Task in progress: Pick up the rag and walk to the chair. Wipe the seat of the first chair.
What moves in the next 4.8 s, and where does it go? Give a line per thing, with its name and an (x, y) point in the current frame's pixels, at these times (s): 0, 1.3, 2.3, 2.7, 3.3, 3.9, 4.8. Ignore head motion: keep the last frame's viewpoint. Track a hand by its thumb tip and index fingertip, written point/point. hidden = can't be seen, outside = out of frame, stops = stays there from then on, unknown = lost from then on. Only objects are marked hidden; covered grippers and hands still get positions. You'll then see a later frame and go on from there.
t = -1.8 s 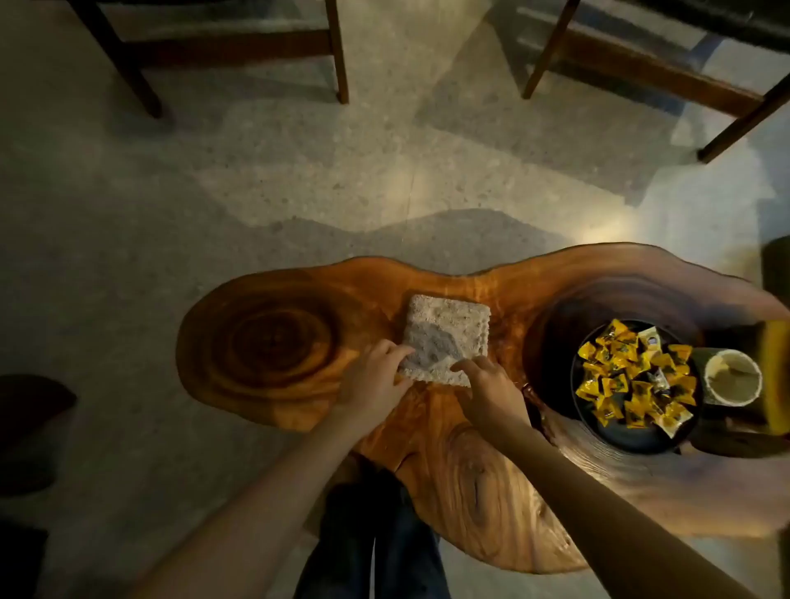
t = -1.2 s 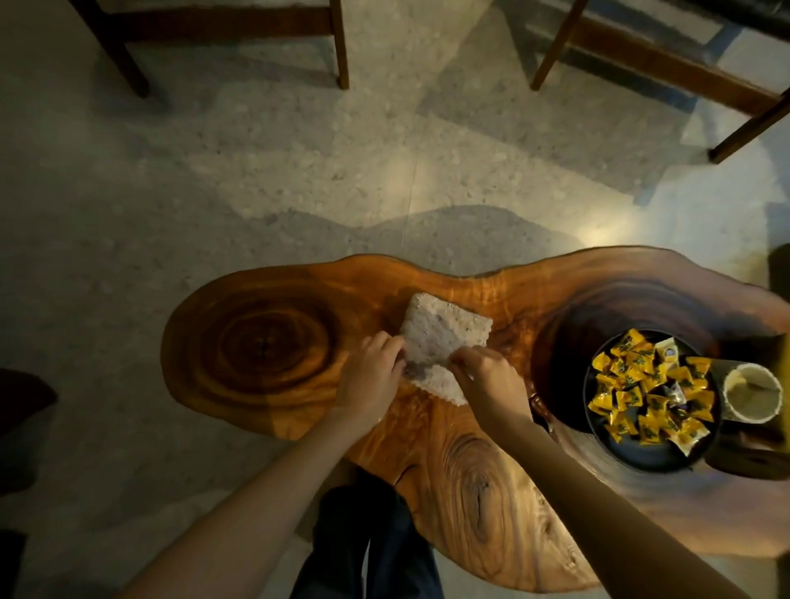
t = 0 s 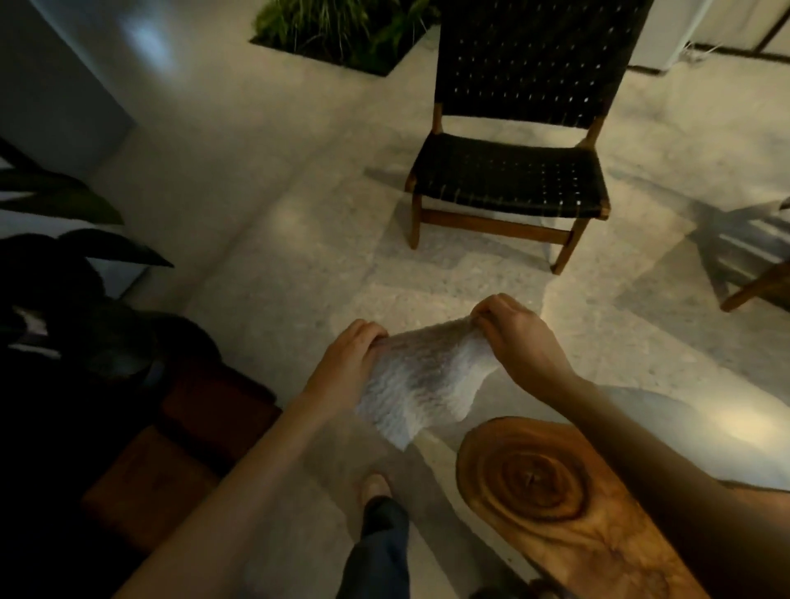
light grey rag: (423, 377) (450, 98) (451, 175) (450, 174) (425, 162) (435, 146) (430, 154)
left hand: (382, 344)/(384, 344) (414, 92)/(417, 92) (435, 146)/(433, 134) (436, 166)/(437, 157) (413, 164)/(416, 153) (423, 149)/(423, 141) (414, 154)/(416, 146)
right hand: (479, 314)/(473, 315) (490, 104)/(488, 102) (484, 171)/(493, 164) (474, 176)/(487, 180) (424, 160)/(428, 148) (430, 143)/(437, 136) (427, 149)/(430, 144)

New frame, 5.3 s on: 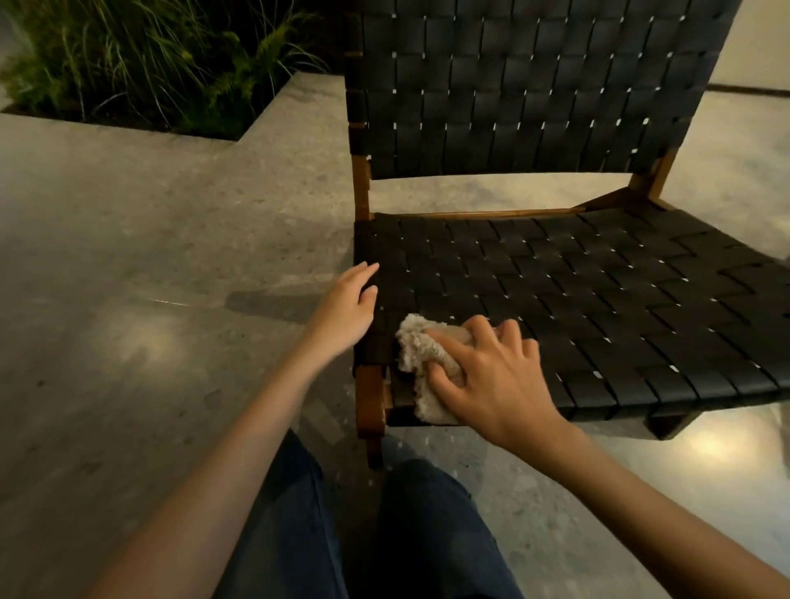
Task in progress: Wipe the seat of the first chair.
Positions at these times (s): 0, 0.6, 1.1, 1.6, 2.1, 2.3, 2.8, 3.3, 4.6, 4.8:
light grey rag: (434, 364) (417, 256) (410, 219) (427, 270) (472, 349) (479, 325) (446, 243) (446, 222) (522, 294) (498, 259)
left hand: (374, 283)/(377, 256) (390, 259)/(379, 236) (398, 242)/(391, 221) (397, 251)/(391, 233) (422, 286)/(418, 258) (430, 284)/(424, 260) (425, 255)/(419, 231) (431, 246)/(426, 226) (470, 284)/(464, 264) (471, 270)/(464, 248)
right hand: (430, 362)/(424, 324) (413, 253)/(420, 236) (408, 207)/(419, 206) (428, 261)/(427, 248) (471, 344)/(471, 320) (478, 319)/(485, 296) (445, 239)/(450, 226) (448, 216)/(454, 212) (521, 286)/(527, 274) (496, 253)/(501, 241)

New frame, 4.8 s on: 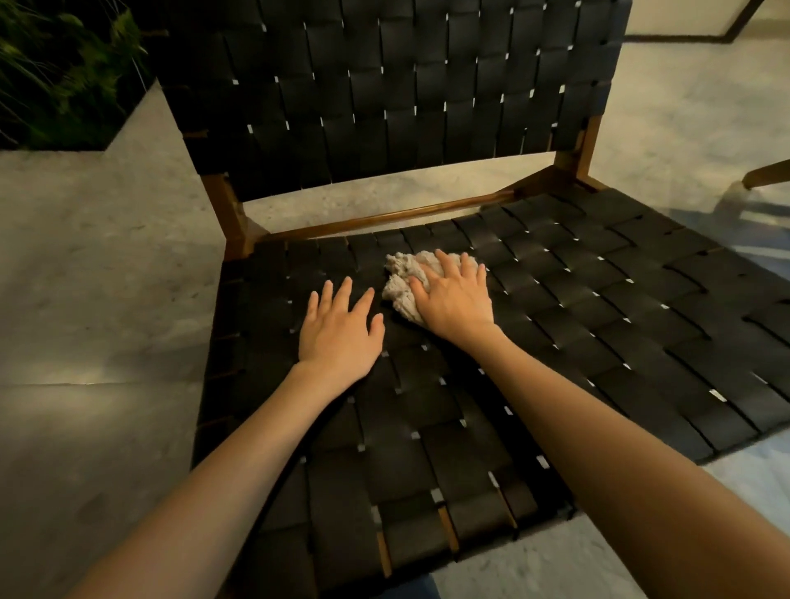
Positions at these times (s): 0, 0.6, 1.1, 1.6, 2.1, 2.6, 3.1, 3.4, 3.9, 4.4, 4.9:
light grey rag: (416, 283) (413, 231) (459, 321) (583, 373) (473, 251) (478, 217) (560, 318) (672, 369) (595, 283) (530, 206) (613, 233)
left hand: (380, 310)/(370, 279) (389, 284)/(382, 253) (413, 310)/(397, 277) (490, 342)/(468, 306) (460, 291)/(441, 259) (471, 279)/(448, 243) (514, 317)/(495, 283) (568, 343)/(543, 310) (557, 308)/(528, 276) (544, 290)/(526, 256) (546, 292)/(529, 259)
right hand: (411, 279)/(418, 258) (416, 224)/(422, 217) (463, 314)/(463, 300) (587, 366)/(589, 341) (468, 249)/(473, 229) (480, 212)/(489, 205) (567, 308)/(570, 299) (686, 359)/(683, 339) (586, 275)/(588, 251) (533, 201)/(540, 196) (620, 227)/(626, 220)

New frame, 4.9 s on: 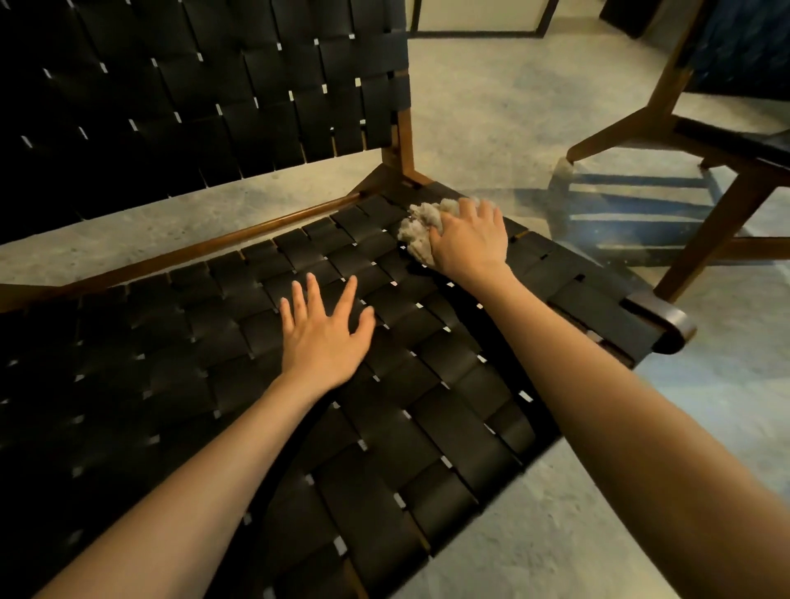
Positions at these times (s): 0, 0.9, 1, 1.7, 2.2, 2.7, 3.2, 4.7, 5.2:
light grey rag: (432, 230) (330, 428) (399, 367) (449, 266) (388, 255) (322, 249) (284, 246) (276, 292) (260, 335)
left hand: (369, 308)/(351, 273) (238, 450)/(234, 400) (245, 441)/(244, 392) (289, 349)/(283, 313) (276, 318)/(264, 284) (238, 293)/(230, 261) (158, 318)/(158, 285) outside (20, 487)/outside
right hand: (433, 224)/(443, 215) (317, 427)/(339, 387) (391, 363)/(406, 339) (441, 263)/(455, 237) (380, 253)/(390, 227) (313, 245)/(320, 223) (261, 241)/(281, 225) (268, 294)/(286, 262) (251, 341)/(267, 299)

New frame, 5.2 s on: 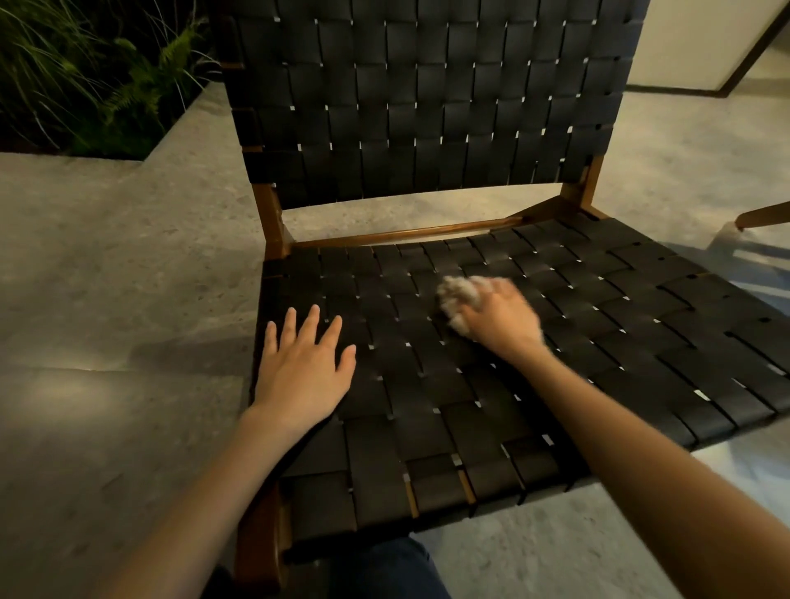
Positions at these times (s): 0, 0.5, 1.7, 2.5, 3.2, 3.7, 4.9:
light grey rag: (464, 301) (403, 345) (464, 411) (286, 438) (291, 359) (286, 315) (344, 262)
left hand: (351, 341)/(337, 305) (355, 381)/(346, 342) (348, 385)/(344, 354) (231, 457)/(238, 419) (261, 404)/(240, 361) (267, 345)/(251, 317) (301, 306)/(280, 276)
right hand: (461, 302)/(473, 278) (398, 342)/(403, 315) (461, 406)/(465, 382) (252, 438)/(282, 385) (284, 355)/(292, 329) (274, 308)/(282, 291) (340, 252)/(341, 238)

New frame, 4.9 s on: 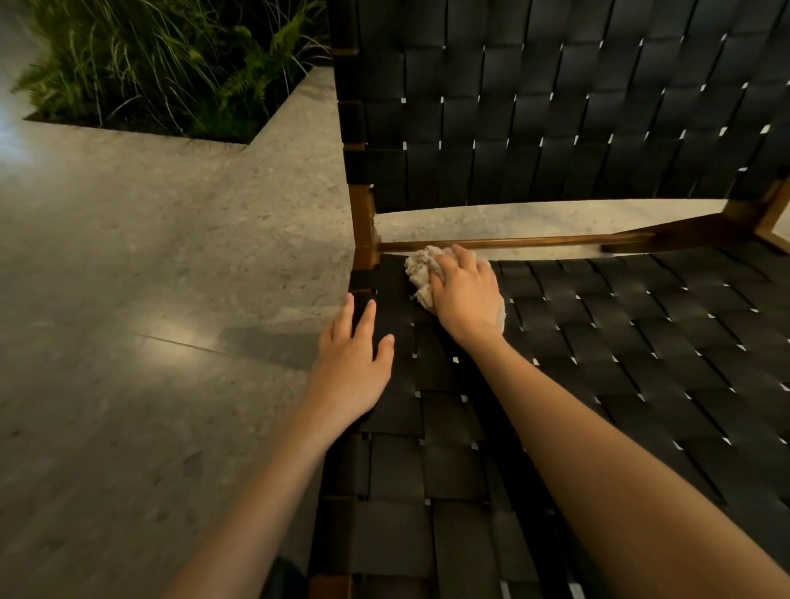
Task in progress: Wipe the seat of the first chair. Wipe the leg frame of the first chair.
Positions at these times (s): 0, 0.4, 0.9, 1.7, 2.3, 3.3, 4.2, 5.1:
light grey rag: (438, 279) (420, 349) (391, 517) outside outside outside outside outside
left hand: (389, 331)/(369, 292) (379, 387)/(370, 341) (326, 546)/(327, 471) outside/(301, 574) outside/(441, 572) outside outside outside
right hand: (436, 269)/(437, 250) (419, 339)/(415, 316) (376, 504)/(367, 450) outside outside outside outside outside/(542, 593)

